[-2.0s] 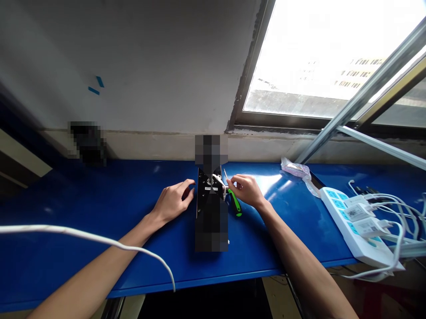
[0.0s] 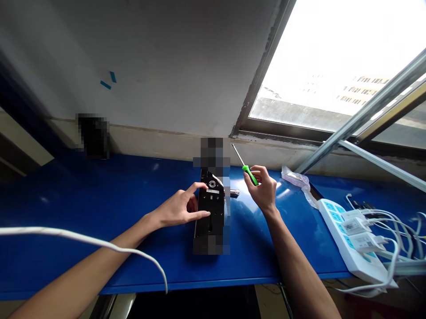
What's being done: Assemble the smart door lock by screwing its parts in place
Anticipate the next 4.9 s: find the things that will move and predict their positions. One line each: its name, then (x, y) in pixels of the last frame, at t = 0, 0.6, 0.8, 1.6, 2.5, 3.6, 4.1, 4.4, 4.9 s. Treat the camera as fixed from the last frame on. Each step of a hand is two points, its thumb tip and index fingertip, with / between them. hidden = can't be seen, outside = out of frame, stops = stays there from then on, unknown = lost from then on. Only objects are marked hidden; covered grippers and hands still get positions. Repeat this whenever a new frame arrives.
green and black screwdriver: (248, 172) (260, 174) (260, 187) (248, 210) (254, 210) (257, 226) (258, 231) (254, 233) (255, 227)
left hand: (208, 214)/(208, 191) (213, 207)/(207, 192) (211, 207)/(206, 194) (223, 245)/(232, 230) (224, 246)/(230, 230) (220, 255)/(232, 232) (221, 247)/(232, 230) stops
right hand: (245, 174)/(251, 171) (271, 167)/(270, 160) (265, 166)/(265, 159) (234, 204)/(256, 190) (242, 195)/(264, 194) (238, 247)/(233, 225) (255, 240)/(235, 234) (244, 238)/(236, 236) (241, 232)/(245, 233)

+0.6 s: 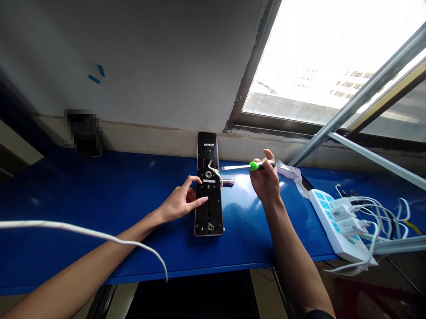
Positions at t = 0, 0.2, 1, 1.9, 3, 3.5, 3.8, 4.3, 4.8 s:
green and black screwdriver: (253, 166) (253, 178) (240, 198) (245, 197) (247, 211) (248, 215) (245, 217) (245, 212) (249, 215)
left hand: (208, 198)/(202, 185) (206, 198)/(201, 186) (218, 233)/(226, 219) (219, 234)/(224, 219) (214, 242)/(227, 221) (216, 234)/(226, 219) (216, 233)/(226, 218) (215, 232)/(227, 219) (214, 224)/(227, 216)
right hand: (263, 158)/(262, 152) (257, 157)/(258, 151) (226, 192)/(247, 178) (234, 183)/(254, 181) (229, 230)/(225, 211) (245, 224)/(226, 218) (234, 222)/(228, 221) (231, 217)/(236, 218) (240, 221)/(232, 216)

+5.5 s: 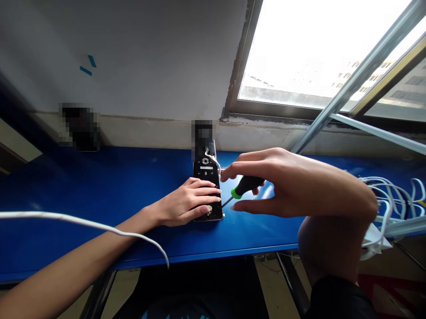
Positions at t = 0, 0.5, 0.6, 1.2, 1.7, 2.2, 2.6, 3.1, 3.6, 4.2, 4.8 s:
green and black screwdriver: (241, 189) (242, 183) (240, 184) (239, 185) (240, 185) (240, 179) (244, 179) (241, 179) (240, 180) (239, 181) (240, 184)
left hand: (211, 210)/(225, 202) (212, 210)/(225, 203) (212, 210)/(225, 202) (212, 210)/(224, 203) (211, 209)/(224, 202) (211, 202)/(224, 200) stops
right hand: (236, 205)/(224, 190) (229, 194)/(220, 181) (231, 186)/(215, 175) (229, 195)/(214, 174) (227, 183)/(223, 180) (239, 182)/(225, 178) (244, 180)/(228, 176) (240, 180)/(226, 175) (240, 181)/(224, 178) (237, 182)/(225, 181) (232, 193)/(223, 188)

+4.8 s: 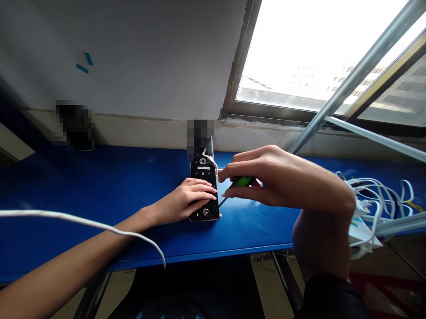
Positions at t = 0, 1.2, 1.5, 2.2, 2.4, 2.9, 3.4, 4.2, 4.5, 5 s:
green and black screwdriver: (236, 184) (234, 181) (236, 183) (251, 170) (267, 169) (279, 172) (280, 165) (198, 175) (196, 181) (200, 183)
small black screw: hidden hidden hidden (223, 198) (233, 195) (245, 192) (247, 190) hidden hidden hidden
left hand: (207, 201)/(217, 201) (208, 201)/(218, 200) (209, 201)/(219, 201) (225, 204)/(223, 204) (233, 198)/(229, 201) (245, 192)/(242, 193) (241, 185)/(243, 188) (183, 212)/(195, 207) (183, 218)/(196, 210) (185, 219)/(197, 209)
right hand: (228, 193)/(219, 188) (231, 187)/(223, 186) (234, 187)/(228, 189) (252, 173)/(241, 169) (267, 172)/(258, 163) (278, 173)/(272, 164) (275, 169)/(275, 146) (191, 180)/(200, 152) (192, 187)/(196, 155) (183, 189)/(196, 165)

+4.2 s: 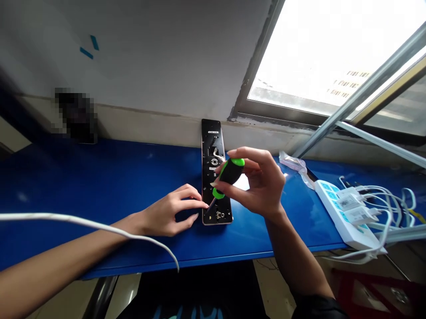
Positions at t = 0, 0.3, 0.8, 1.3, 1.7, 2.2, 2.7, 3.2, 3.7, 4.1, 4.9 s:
green and black screwdriver: (225, 180) (223, 187) (231, 190) (230, 196) (227, 200) (230, 197) (233, 194) (232, 195) (227, 196) stops
left hand: (196, 214)/(210, 209) (196, 219)/(210, 212) (198, 221)/(211, 211) (199, 224)/(211, 208) (199, 224)/(212, 205) (198, 225)/(212, 206) (198, 222)/(212, 205) stops
right hand: (216, 184)/(231, 155) (215, 191)/(230, 159) (208, 194)/(232, 171) (220, 198)/(226, 204) (220, 199)/(209, 198) (225, 202)/(207, 190) (220, 208)/(212, 188) (224, 195)/(205, 185) (223, 205)/(203, 189) (223, 207)/(215, 194) (229, 198)/(212, 190)

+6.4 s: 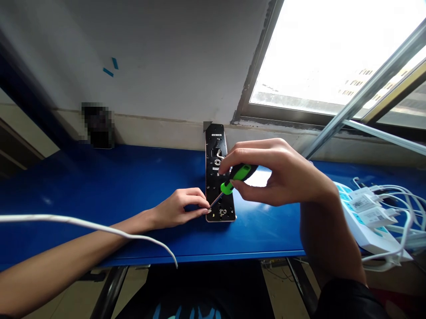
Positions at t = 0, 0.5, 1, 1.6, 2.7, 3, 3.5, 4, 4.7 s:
green and black screwdriver: (232, 183) (284, 173) (285, 174) (285, 173) (233, 149) (224, 154) (225, 152) (222, 159) (221, 175)
long black smart lock panel: (218, 174) (218, 174) (218, 174) (218, 174) (218, 175) (218, 175) (217, 176) (218, 175) (218, 187)
small black screw: (210, 209) (244, 190) (260, 189) hidden (254, 191) (254, 191) (254, 191) (254, 191) hidden
left hand: (207, 212)/(211, 211) (244, 193)/(241, 195) (251, 188)/(252, 193) (253, 186)/(256, 192) (208, 198)/(211, 185) (208, 201)/(211, 186) (209, 201)/(210, 185) (211, 198)/(211, 179) (211, 214)/(215, 180)
right hand: (237, 184)/(222, 178) (276, 163)/(271, 148) (279, 161)/(273, 153) (281, 160)/(275, 153) (224, 138)/(232, 129) (215, 147)/(221, 138) (215, 140)/(225, 140) (206, 151)/(217, 152) (212, 186)/(194, 168)

